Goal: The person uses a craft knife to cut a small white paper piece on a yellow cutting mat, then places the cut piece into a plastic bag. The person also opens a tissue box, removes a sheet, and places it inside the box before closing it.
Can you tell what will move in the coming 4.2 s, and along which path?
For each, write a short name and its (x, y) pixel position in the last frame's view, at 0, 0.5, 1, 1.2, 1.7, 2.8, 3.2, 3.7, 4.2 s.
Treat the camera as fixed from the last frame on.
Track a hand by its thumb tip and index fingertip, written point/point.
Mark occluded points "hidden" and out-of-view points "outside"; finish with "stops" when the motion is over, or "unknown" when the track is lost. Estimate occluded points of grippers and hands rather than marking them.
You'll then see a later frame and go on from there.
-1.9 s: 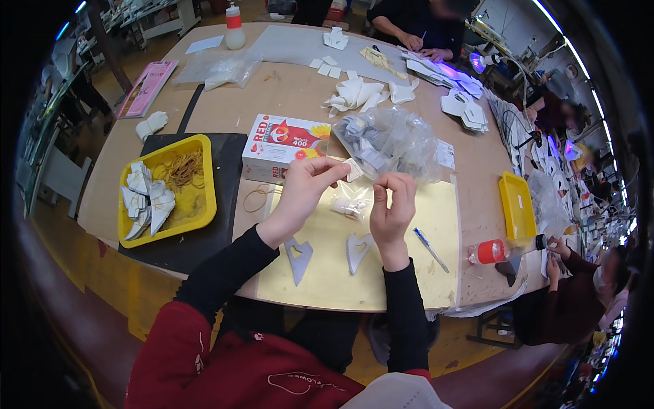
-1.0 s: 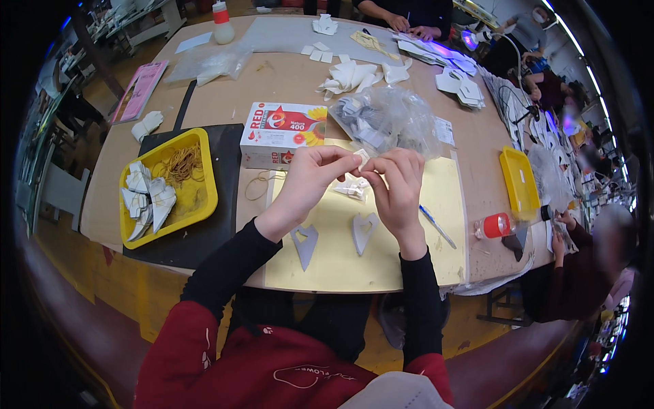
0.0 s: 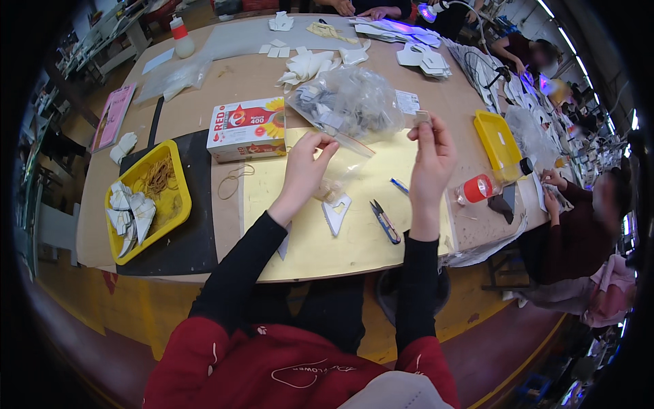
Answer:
small clear zip bag: (338, 169) (346, 178) (352, 181) (357, 188) (356, 184) (332, 219) (327, 241) (348, 267) (407, 224)
small white paper piece: (422, 119) (373, 164) (367, 172) (372, 182) (371, 176) hidden hidden hidden hidden
grey pointed template: (284, 245) (284, 245) (284, 245) (284, 245) (284, 245) (284, 245) (284, 245) (284, 245) (282, 232)
left hand: (335, 146)/(333, 145) (337, 163)/(336, 159) (340, 169)/(341, 164) (352, 176)/(355, 171) (346, 170)/(358, 163) (321, 208)/(319, 206) (325, 233)/(324, 230) (338, 265)/(342, 260) (300, 241)/(297, 207)
right hand: (417, 126)/(414, 116) (383, 169)/(381, 158) (375, 185)/(381, 156) (378, 187)/(383, 175) (370, 203)/(377, 169) (347, 221)/(350, 212) (338, 246)/(341, 236) (349, 275)/(358, 264) (437, 216)/(444, 208)

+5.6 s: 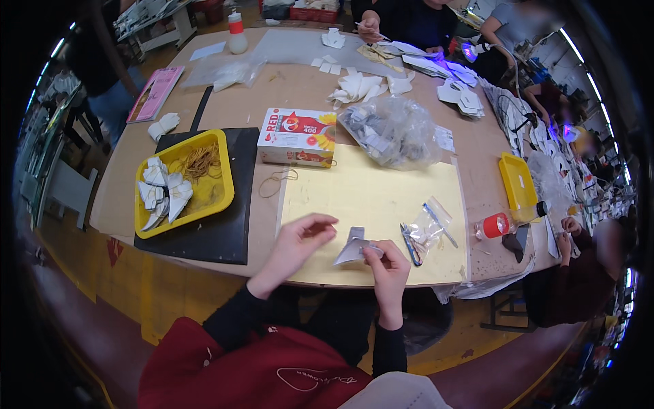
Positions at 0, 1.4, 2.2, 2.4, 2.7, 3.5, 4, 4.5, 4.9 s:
grey pointed template: (350, 251) (365, 249) (365, 249) (365, 249) (365, 249) (365, 249) (365, 249) (380, 238) (327, 183)
pale grey pointed template: (365, 248) (372, 251) (372, 251) (372, 251) (372, 251) (372, 251) (372, 251) (384, 235) (334, 177)
red and white vitamin box: (297, 138) (309, 156) (307, 150) (302, 145) (308, 157) (306, 167) stops
white perforated shoe piece: hidden hidden hidden (301, 150) (304, 165) (366, 140) (373, 184) stops
bundle of grey templates: hidden hidden hidden hidden hidden (312, 173) (313, 177) (299, 153) (309, 147)
left hand: (331, 234)/(334, 221) (281, 149)/(265, 115) (269, 130)/(266, 129) (250, 107)/(253, 86) (282, 162)/(283, 157) (300, 179)/(308, 157) (303, 176)/(311, 161) (308, 162)/(309, 146) (303, 137)/(310, 137)
right hand: (363, 252)/(365, 243) (339, 149)/(347, 134) (359, 146)/(349, 148) (346, 145)/(344, 128) (329, 170)/(331, 166) (390, 154)/(395, 147) (395, 254)/(405, 239) (381, 247)/(387, 238) (346, 186)/(350, 172)

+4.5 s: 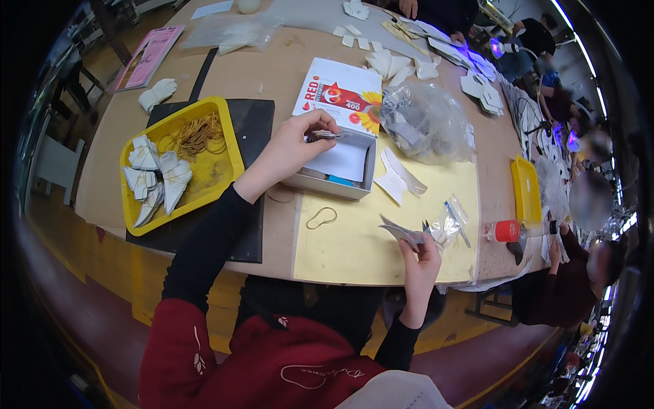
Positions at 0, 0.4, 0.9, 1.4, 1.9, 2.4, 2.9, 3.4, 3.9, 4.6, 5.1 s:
grey pointed template: (401, 234) (363, 181) hidden hidden hidden hidden hidden hidden hidden hidden hidden
pale grey pointed template: (405, 232) (372, 175) hidden hidden hidden hidden hidden hidden hidden hidden hidden
bundle of grey templates: (322, 136) (336, 132) (355, 150) (352, 142) (362, 165) (358, 167) (357, 162) (377, 222) (383, 229) stops
lined paper sheet: (342, 161) (342, 161) (342, 161) (342, 161) (342, 161) (342, 161) (342, 161) (342, 161) (342, 161) (337, 147) (298, 87)
left hand: (332, 147)/(334, 129) (332, 120)/(338, 119) (349, 165)/(362, 121) (340, 150)/(354, 119) (353, 181)/(366, 143) (351, 172)/(360, 142) (340, 161)/(352, 139) (312, 160)/(323, 141) (311, 174)/(319, 143) (321, 158)/(330, 147) (290, 97)/(290, 93)
right hand: (399, 243)/(406, 234) (383, 185)/(387, 169) (370, 151)/(362, 148) (368, 154)/(365, 153) (329, 181)/(333, 150) (311, 219)/(313, 225) (365, 178)/(388, 149) (386, 211)/(383, 207) (400, 219)/(405, 210) (363, 150)/(358, 143) (333, 168)/(326, 156)

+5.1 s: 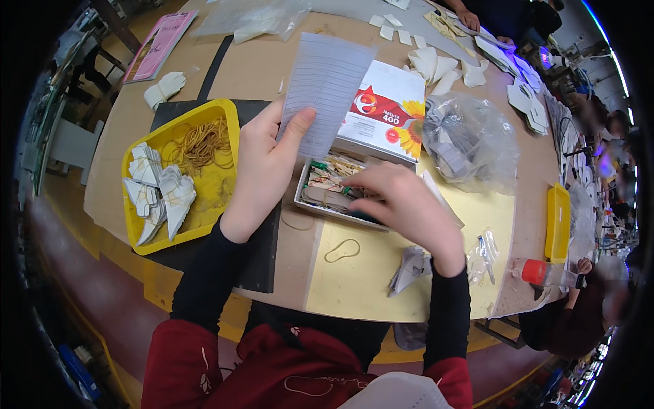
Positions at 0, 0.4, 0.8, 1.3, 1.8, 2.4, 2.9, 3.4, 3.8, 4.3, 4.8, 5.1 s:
lined paper sheet: (323, 94) (257, 77) (271, 81) (287, 82) (301, 85) (300, 89) (315, 96) (298, 78) (275, 77) (279, 82) (284, 83) (287, 83)
bunch of thin pen refills: hidden hidden hidden (375, 158) (386, 166) (487, 85) (512, 49) (422, 155) (357, 170) (351, 172) (346, 202) (346, 198)
left hand: (311, 111)/(313, 102) (265, 109)/(266, 98) (273, 113)/(277, 98) (281, 109)/(288, 95) (294, 114)/(300, 99) (291, 116)/(295, 105) (307, 117)/(311, 106) (290, 107)/(296, 93) (275, 111)/(279, 95) (281, 115)/(285, 96) (279, 108)/(285, 93) (282, 108)/(287, 91)
right hand: (360, 198)/(353, 183) (376, 189)/(372, 183) (365, 187)/(371, 182) (388, 188)/(387, 185) (396, 187)/(388, 188) (489, 86)/(476, 85) (514, 50)/(510, 51) (424, 180)/(419, 172) (383, 192)/(384, 185) (358, 188)/(368, 176) (348, 221)/(358, 208) (334, 219)/(344, 201)

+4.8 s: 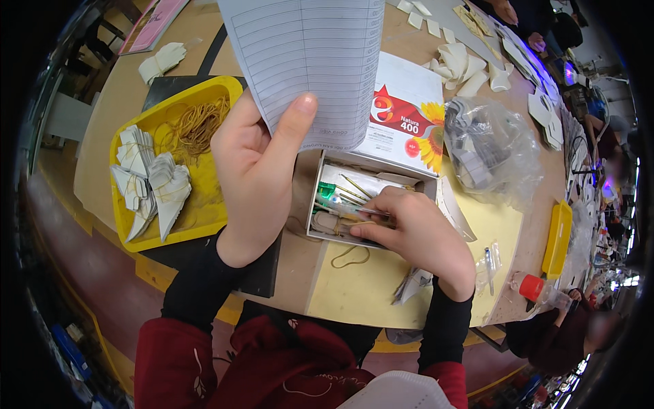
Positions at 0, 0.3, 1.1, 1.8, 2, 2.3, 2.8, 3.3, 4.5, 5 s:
lined paper sheet: (310, 66) (313, 67) (321, 67) (319, 67) (315, 65) (309, 61) (311, 63) (311, 59) (396, 209) (396, 209)
bunch of thin pen refills: (360, 203) (360, 200) (352, 193) (354, 185) (355, 186) (389, 186) (451, 169) (443, 169) (442, 161) (394, 133)
yellow pen refill: hidden hidden hidden hidden hidden hidden (468, 155) (459, 144) (442, 158) (388, 138)
right hand: (361, 226)/(371, 211) (346, 224)/(357, 202) (357, 208)/(360, 199) (359, 193)/(363, 183) (359, 195)/(365, 190) (387, 200)/(388, 186) (452, 162)/(444, 160) (446, 156)/(439, 159) (429, 174)/(424, 170) (400, 171)/(398, 159)

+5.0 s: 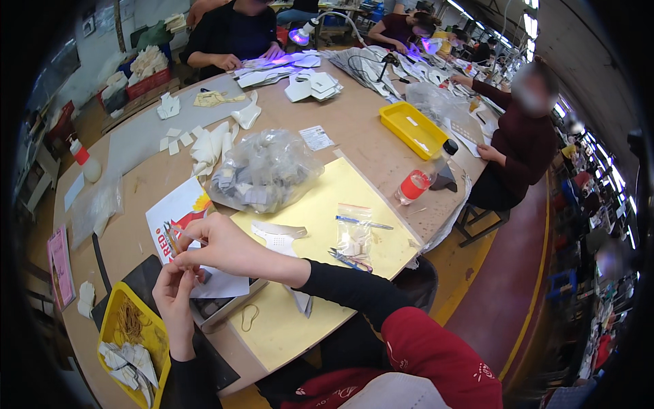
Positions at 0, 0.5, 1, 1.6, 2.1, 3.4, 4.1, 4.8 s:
bunch of thin pen refills: (176, 245) (181, 233) (185, 226) (226, 149) (477, 188) (428, 224) (398, 226) (477, 171)
yellow pen refill: (176, 251) (179, 251) (182, 253) (200, 250) (220, 268) (213, 273) (219, 270) (214, 273)
right hand: (180, 262)/(183, 255) (176, 254)/(176, 253) (177, 240)/(175, 240) (259, 139)/(246, 127) (481, 194)/(480, 186) (446, 212)/(435, 213) (391, 228)/(382, 235) (473, 164)/(470, 162)

